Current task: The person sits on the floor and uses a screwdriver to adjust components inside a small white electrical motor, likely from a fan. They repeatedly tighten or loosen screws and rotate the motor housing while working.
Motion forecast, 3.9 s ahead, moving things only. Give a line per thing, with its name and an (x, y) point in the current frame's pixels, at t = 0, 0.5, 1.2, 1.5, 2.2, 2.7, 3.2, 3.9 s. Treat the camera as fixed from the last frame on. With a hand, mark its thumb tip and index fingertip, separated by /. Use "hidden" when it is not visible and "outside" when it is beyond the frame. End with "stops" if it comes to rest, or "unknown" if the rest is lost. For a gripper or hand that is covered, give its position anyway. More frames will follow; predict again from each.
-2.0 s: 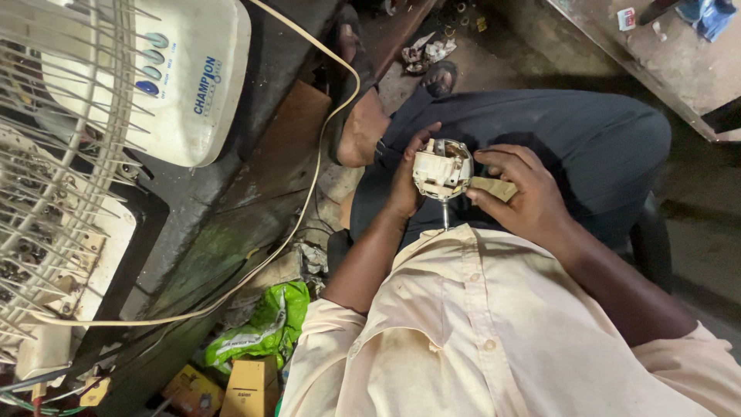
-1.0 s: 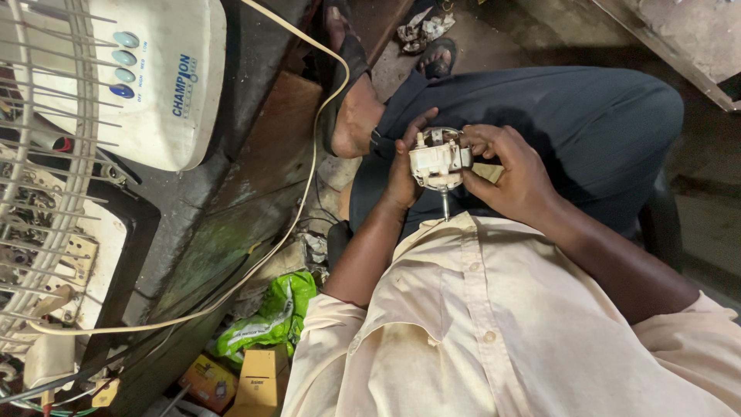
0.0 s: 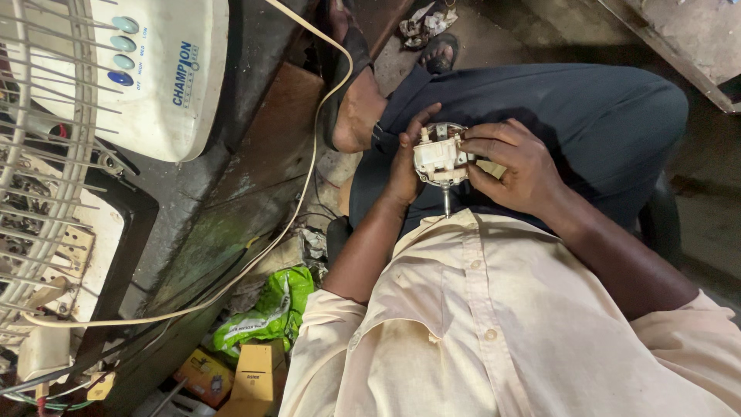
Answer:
right hand: (469, 171)/(462, 146) (473, 166)/(466, 143) (475, 170)/(469, 151) (476, 170)/(471, 149) (476, 167)/(468, 145) (471, 151)/(470, 139) stops

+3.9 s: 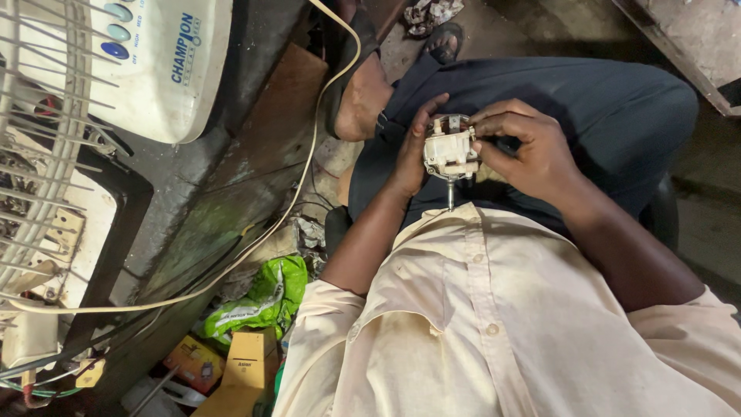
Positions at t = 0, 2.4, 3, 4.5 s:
green-handled screwdriver: hidden outside (527, 152) (520, 151)
right hand: (476, 146)/(474, 131) outside (534, 157)/(556, 128) (526, 160)/(547, 137)

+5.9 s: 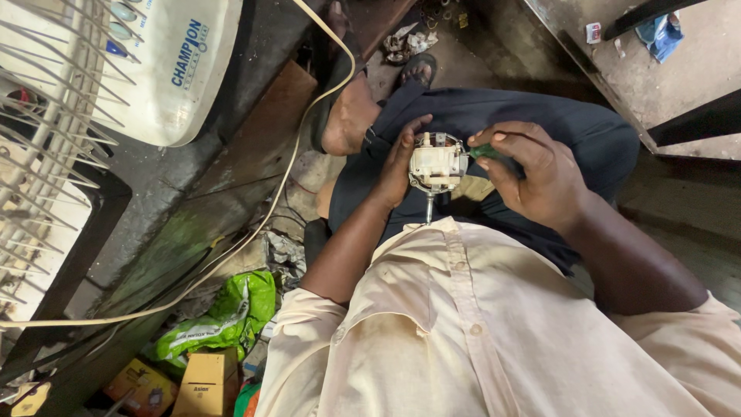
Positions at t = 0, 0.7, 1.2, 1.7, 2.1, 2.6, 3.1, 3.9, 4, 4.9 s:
green-handled screwdriver: (482, 151) (487, 151) (482, 150) (486, 151) (484, 153) (485, 152) (491, 146) (494, 146) (495, 147) (483, 167)
right hand: (480, 161)/(500, 138) (471, 165)/(503, 136) (483, 157)/(491, 125) (487, 154)/(498, 127) (489, 158)/(497, 126) (486, 150)/(498, 121) (480, 144)/(503, 117) (482, 145)/(507, 114) (477, 146)/(505, 117) (451, 205)/(471, 126)

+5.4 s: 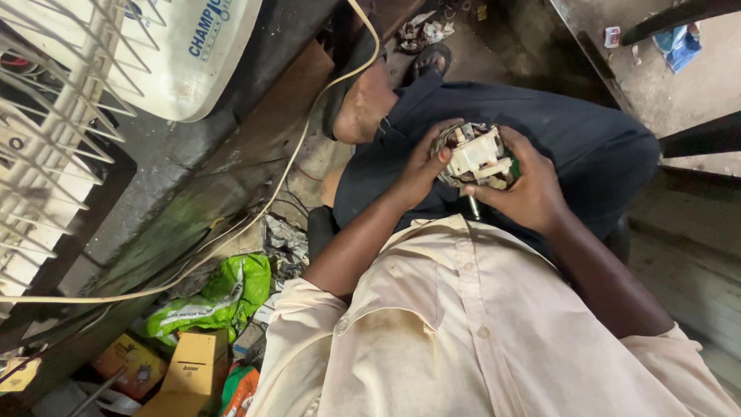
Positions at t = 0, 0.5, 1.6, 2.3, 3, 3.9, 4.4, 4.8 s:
small white fan motor: (474, 156) (480, 160) (472, 171) (480, 171) (485, 171) (488, 169) (477, 163) (477, 163)
green-handled screwdriver: (515, 168) (527, 168) hidden hidden hidden outside hidden hidden
left hand: (448, 151)/(460, 122) (464, 191)/(472, 137) (461, 178)/(475, 135) (464, 177)/(476, 135) (471, 176)/(480, 135) (476, 176)/(485, 132) (461, 171)/(474, 126) (463, 168)/(473, 127)
right hand: (468, 191)/(495, 128) (485, 198)/(501, 136) (482, 199)/(478, 162) outside outside outside (534, 62)/(541, 54) (522, 211)/(525, 202)

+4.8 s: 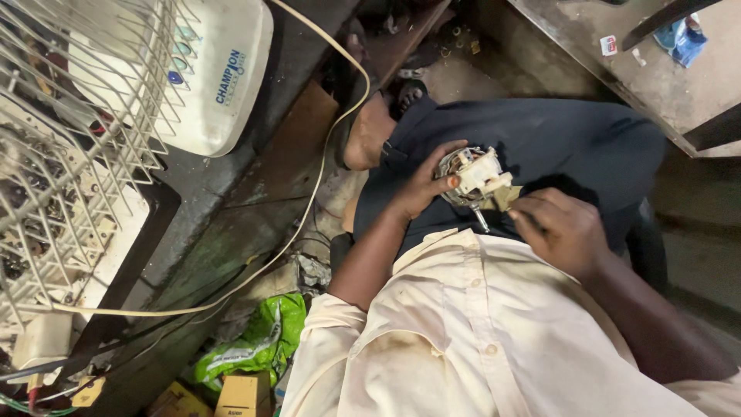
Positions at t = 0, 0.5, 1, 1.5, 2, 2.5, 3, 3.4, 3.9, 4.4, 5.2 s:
right hand: (515, 213)/(517, 205) (482, 202)/(477, 191) (476, 198)/(475, 188) (474, 197)/(474, 189) (479, 198)/(475, 188) (479, 197)/(476, 187) (481, 203)/(474, 186) (481, 204)/(474, 187) (481, 203)/(473, 187) (481, 205)/(473, 192) (482, 210)/(475, 195)

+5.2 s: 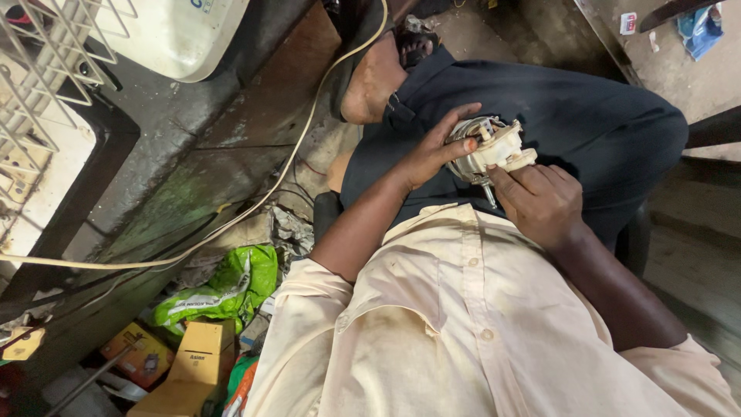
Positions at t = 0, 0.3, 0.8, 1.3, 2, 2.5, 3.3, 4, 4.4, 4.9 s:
green-handled screwdriver: hidden hidden hidden hidden (577, 190) (578, 191) hidden hidden hidden (594, 191)
left hand: (472, 144)/(480, 107) (473, 145)/(480, 108) (471, 143)/(477, 107) (468, 141)/(475, 107) (466, 159)/(469, 104) (470, 155)/(470, 104) (478, 156)/(476, 103) stops
right hand: (495, 186)/(491, 168) (493, 188)/(490, 171) (494, 178)/(494, 165) (492, 181)/(492, 166) (492, 178)/(492, 161) (493, 178)/(495, 163) (500, 184)/(498, 165) (501, 182)/(497, 163) (500, 180)/(498, 164) (615, 165)/(608, 152)

